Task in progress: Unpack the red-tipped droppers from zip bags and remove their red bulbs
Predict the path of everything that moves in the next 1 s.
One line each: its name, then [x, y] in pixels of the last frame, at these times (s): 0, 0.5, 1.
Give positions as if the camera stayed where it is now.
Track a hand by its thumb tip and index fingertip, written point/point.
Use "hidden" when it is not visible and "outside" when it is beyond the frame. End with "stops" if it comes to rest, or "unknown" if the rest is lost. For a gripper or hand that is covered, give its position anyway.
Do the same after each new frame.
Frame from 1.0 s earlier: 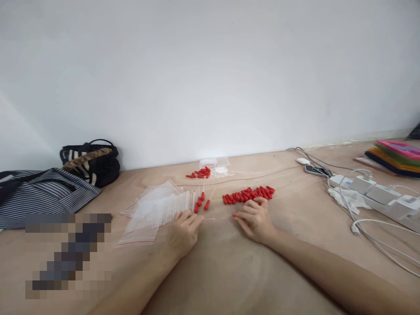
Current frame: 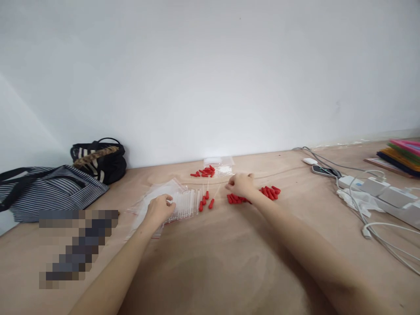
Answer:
left hand: [173, 203]/[172, 199] [170, 198]/[169, 199] [208, 211]/[210, 205]
right hand: [227, 186]/[230, 189] [212, 197]/[216, 193] [230, 208]/[223, 202]

